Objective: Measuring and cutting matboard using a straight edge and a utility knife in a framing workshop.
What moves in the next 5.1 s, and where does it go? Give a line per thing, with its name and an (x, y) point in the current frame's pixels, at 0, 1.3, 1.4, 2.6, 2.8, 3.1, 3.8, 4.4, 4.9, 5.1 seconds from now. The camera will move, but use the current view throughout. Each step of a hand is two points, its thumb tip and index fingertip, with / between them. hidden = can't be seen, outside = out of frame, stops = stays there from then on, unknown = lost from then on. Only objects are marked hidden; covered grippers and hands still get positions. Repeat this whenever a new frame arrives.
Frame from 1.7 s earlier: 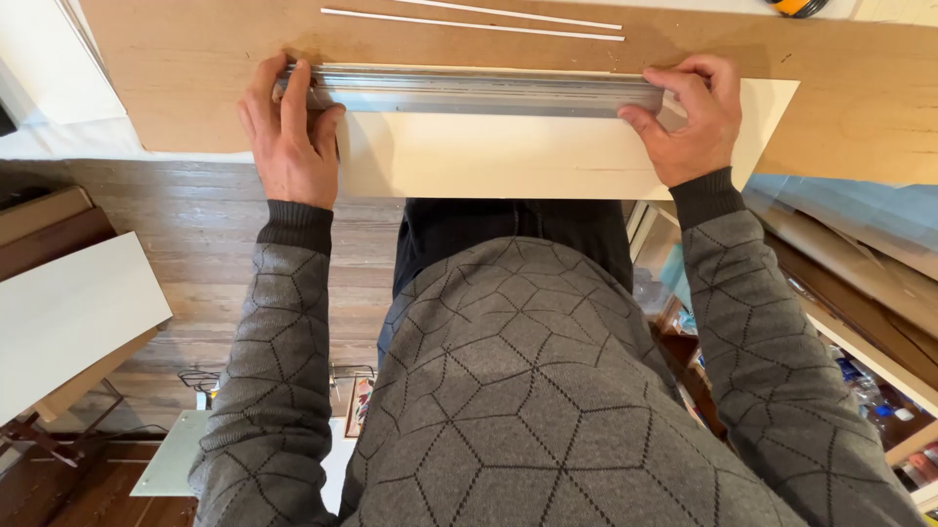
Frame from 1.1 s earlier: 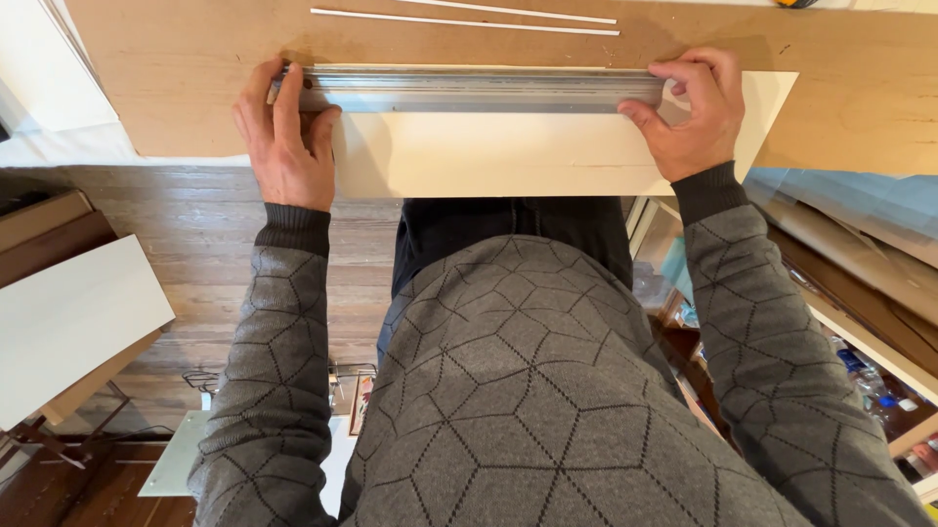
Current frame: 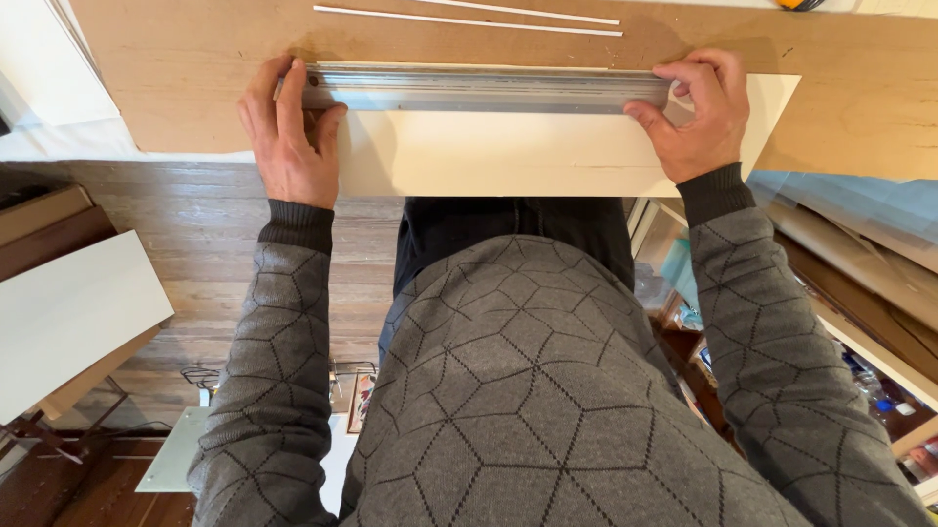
left hand: (335, 111)/(300, 63) (481, 115)/(428, 76) (491, 111)/(428, 75) (316, 84)/(318, 74) (317, 80)/(316, 71) (319, 79)/(316, 72) (314, 81)/(306, 74) (344, 74)/(326, 74) (450, 81)/(422, 80) (450, 83)/(425, 88)
right hand: (626, 110)/(663, 79) (632, 107)/(665, 72) (631, 106)/(666, 71) (647, 88)/(666, 74) stops

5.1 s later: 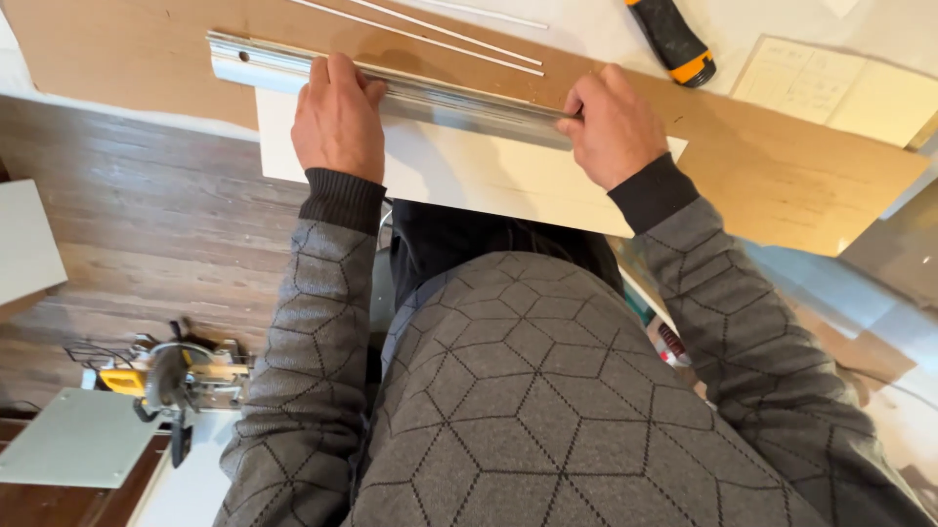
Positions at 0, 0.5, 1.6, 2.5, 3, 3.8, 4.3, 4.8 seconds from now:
short silver metal straight edge: (403, 97) (413, 108) (381, 113) (231, 25) outside hidden hidden hidden
left hand: (380, 88)/(353, 87) (381, 89)/(361, 93) (286, 94)/(288, 46) (124, 145)/(61, 141) (314, 299)/(301, 299) (148, 268)/(159, 272) outside/(3, 230) outside
right hand: (561, 127)/(578, 113) (562, 129)/(581, 119) (545, 153)/(566, 116) (423, 201)/(418, 174) (159, 103)/(153, 60) outside outside outside

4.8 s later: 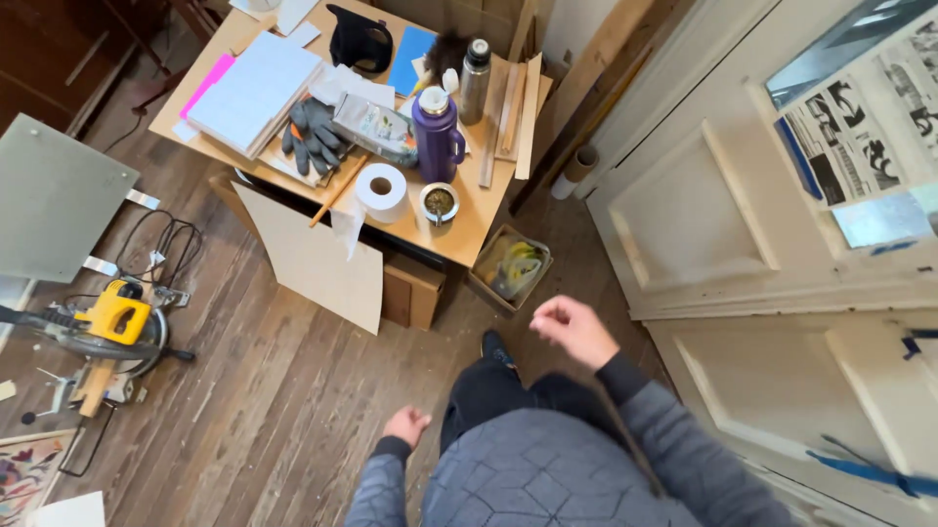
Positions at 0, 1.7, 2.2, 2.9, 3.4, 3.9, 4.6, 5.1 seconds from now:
long aluminium ruler with blue scale: hidden hidden hidden (335, 64) (479, 348) outside outside outside

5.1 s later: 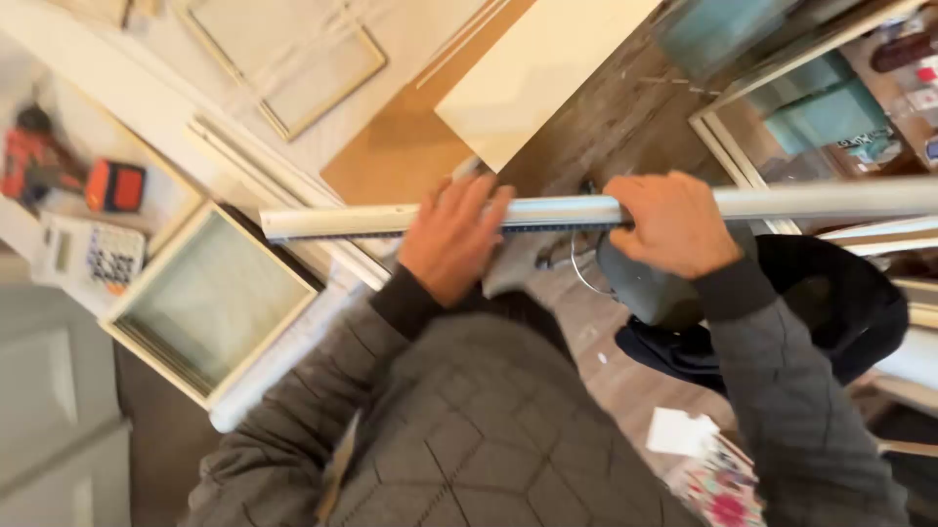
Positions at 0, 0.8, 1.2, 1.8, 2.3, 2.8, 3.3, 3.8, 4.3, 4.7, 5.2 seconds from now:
long aluminium ruler with blue scale: (645, 209) (545, 54) (547, 41) (539, 40) (544, 35) stops
left hand: (501, 246)/(508, 190) (478, 147)/(455, 116) (466, 148)/(442, 126) (457, 150)/(437, 123) (464, 148)/(441, 122) (463, 153)/(441, 127) (540, 77)/(531, 53) (538, 76)/(542, 36) (535, 80)/(536, 42) (471, 138)/(452, 123) (462, 148)/(438, 122)
right hand: (613, 227)/(619, 202) outside outside outside outside outside (610, 1)/outside outside outside outside outside

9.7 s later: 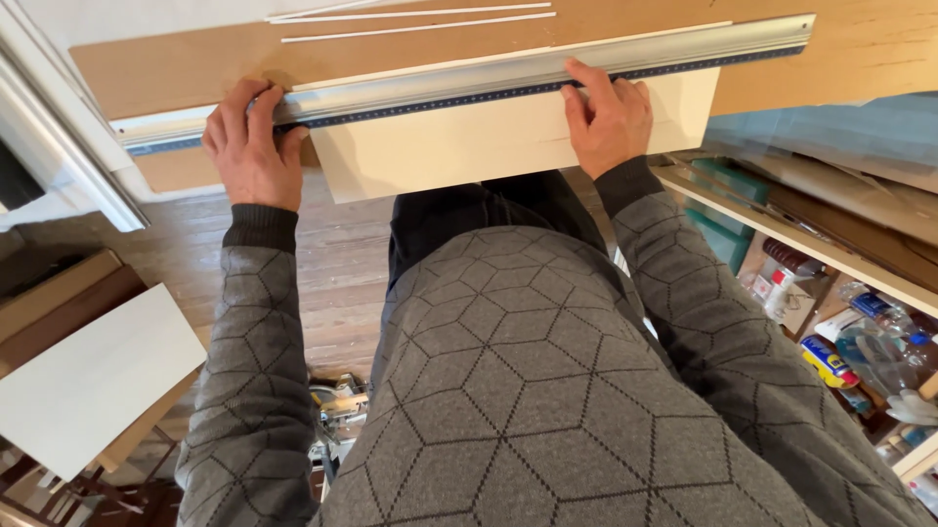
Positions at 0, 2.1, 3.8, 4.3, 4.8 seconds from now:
long aluminium ruler with blue scale: (475, 85) hidden (536, 93) (539, 92) (555, 79)
orange and black utility knife: hidden outside hidden (487, 76) (608, 65)
right hand: (565, 91)/(567, 68) outside unknown

